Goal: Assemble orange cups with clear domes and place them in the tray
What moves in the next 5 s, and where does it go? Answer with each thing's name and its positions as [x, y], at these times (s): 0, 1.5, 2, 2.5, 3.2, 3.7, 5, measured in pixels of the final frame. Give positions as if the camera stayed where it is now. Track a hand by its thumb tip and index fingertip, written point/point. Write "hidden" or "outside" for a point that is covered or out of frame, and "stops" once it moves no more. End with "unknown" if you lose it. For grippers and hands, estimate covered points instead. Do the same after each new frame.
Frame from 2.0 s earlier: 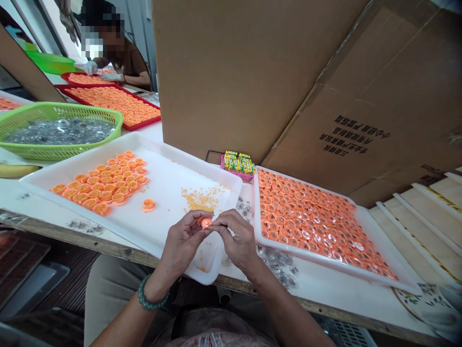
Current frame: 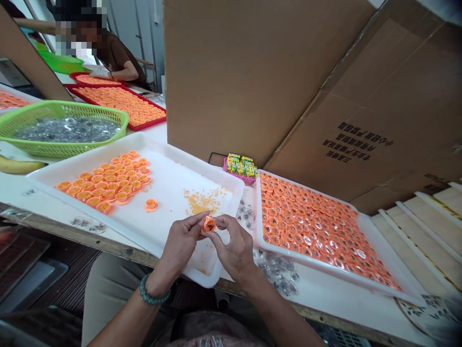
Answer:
orange cup with clear dome: [209, 225] [368, 218] [363, 218] hidden hidden hidden hidden
orange cup: [151, 205] [151, 205] [151, 205] [151, 205] [156, 203] [195, 201] [207, 222]
right hand: [210, 231]/[216, 218] [364, 219]/[366, 215] [358, 215]/[360, 216] [354, 199]/[350, 194] [150, 206]/[149, 204] [196, 205]/[193, 190] [246, 239]/[246, 243]

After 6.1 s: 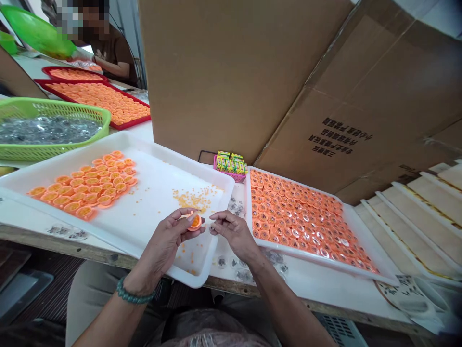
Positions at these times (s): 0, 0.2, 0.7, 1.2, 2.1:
clear plastic dome: [213, 228] [214, 227] [218, 221] [198, 218] [194, 218]
right hand: [214, 225]/[211, 218] [217, 225]/[213, 217] [218, 221]/[219, 212] [202, 217]/[203, 213] [198, 220]/[202, 217]

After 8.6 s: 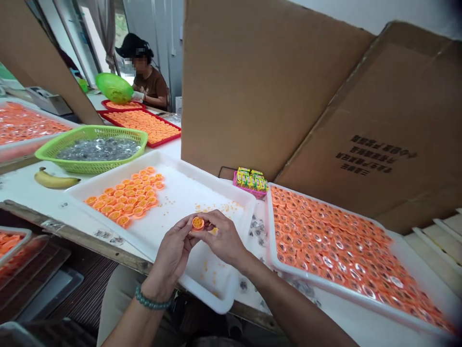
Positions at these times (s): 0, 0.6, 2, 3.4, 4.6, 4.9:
orange cup: [198, 224] [210, 230] [215, 235] stops
clear plastic dome: hidden hidden [252, 277] [239, 250] [235, 250] [234, 248]
left hand: [196, 221]/[200, 216] [210, 227]/[212, 222] [217, 230]/[215, 228] [217, 229]/[219, 230] stops
right hand: [197, 228]/[194, 217] [219, 220]/[217, 219] [252, 280]/[247, 271] [238, 249]/[243, 243] [239, 245]/[234, 235] [237, 246]/[240, 238]

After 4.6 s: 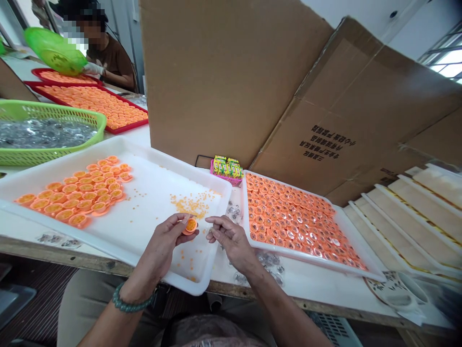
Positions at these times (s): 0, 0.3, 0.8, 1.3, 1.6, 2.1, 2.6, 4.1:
clear plastic dome: [209, 235] [208, 233] [208, 230] [208, 226] [204, 225] [196, 224] stops
left hand: [191, 217]/[193, 219] [191, 218]/[193, 219] [193, 218]/[195, 219] [197, 220]/[200, 219] [203, 229]/[204, 217] [202, 229]/[206, 216] [203, 228]/[208, 216] [202, 228]/[204, 217]
right hand: [213, 230]/[209, 221] [211, 231]/[215, 224] [209, 231]/[210, 225] [209, 226]/[210, 221] [207, 225]/[208, 212] [204, 226]/[196, 219] [200, 235]/[201, 213] [201, 235]/[194, 220]

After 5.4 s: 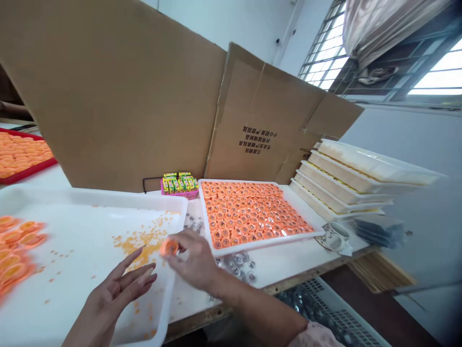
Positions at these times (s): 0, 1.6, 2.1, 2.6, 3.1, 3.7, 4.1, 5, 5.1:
orange cup: hidden [32, 268] [103, 260] [124, 264] [127, 266] [132, 265] [134, 268] [136, 273] [138, 272]
clear plastic dome: hidden hidden hidden hidden hidden hidden [186, 270] [171, 261] [165, 263]
left hand: [147, 273]/[141, 250] [71, 282]/[102, 282] [85, 269]/[90, 255] [121, 263]/[126, 252] [127, 263]/[131, 255] [126, 264]/[132, 255] [133, 263]/[135, 257] [139, 262]/[138, 261] [142, 263]/[141, 260]
right hand: [170, 251]/[167, 240] [39, 273]/[35, 268] [102, 267]/[100, 256] [129, 269]/[121, 258] [131, 259]/[121, 266] [157, 240]/[148, 242] [188, 263]/[184, 268] [176, 259]/[175, 256] [167, 261]/[170, 258]

